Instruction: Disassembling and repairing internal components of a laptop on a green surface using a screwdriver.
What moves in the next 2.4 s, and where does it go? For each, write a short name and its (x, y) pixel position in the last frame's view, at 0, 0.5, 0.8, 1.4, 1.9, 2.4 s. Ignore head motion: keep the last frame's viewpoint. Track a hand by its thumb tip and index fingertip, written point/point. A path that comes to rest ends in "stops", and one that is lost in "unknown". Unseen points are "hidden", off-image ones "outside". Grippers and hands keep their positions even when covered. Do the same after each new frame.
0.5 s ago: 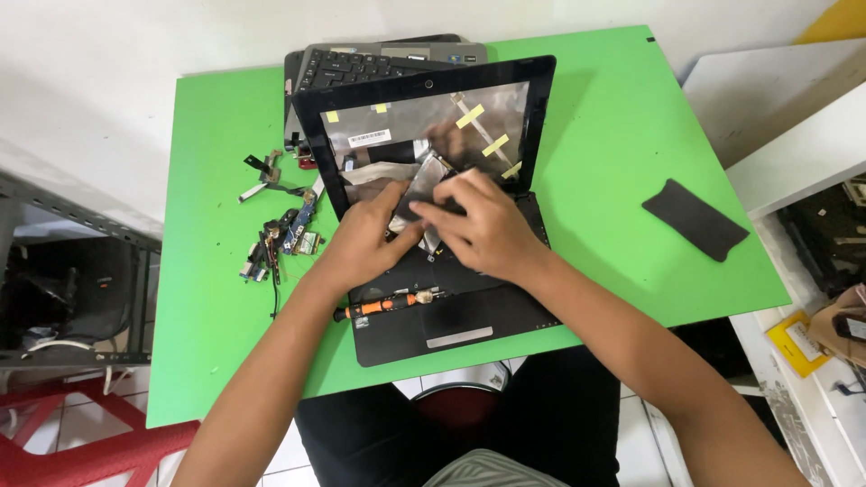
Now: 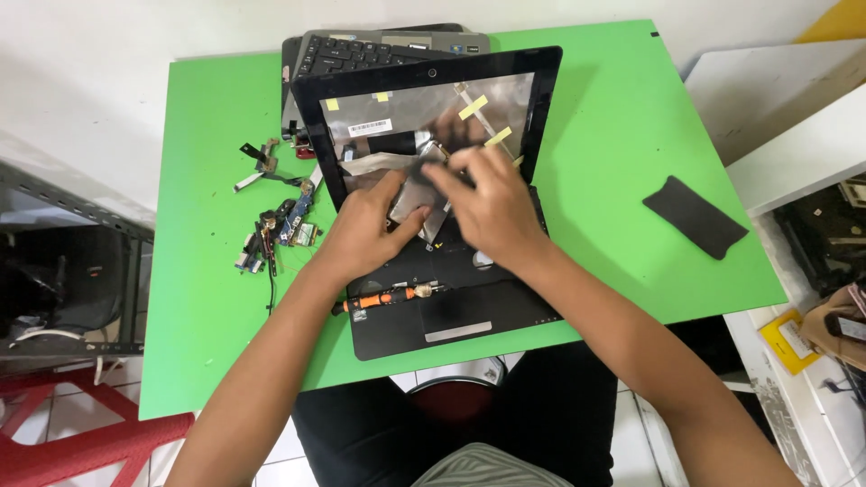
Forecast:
small black brush: (440, 172) (443, 168) (443, 166) (439, 178) (425, 207) (481, 155)
right hand: (447, 187)/(429, 178) (452, 182)/(433, 173) (449, 180)/(435, 169) (447, 188)/(434, 176) (431, 210)/(413, 201) (480, 158)/(466, 136)

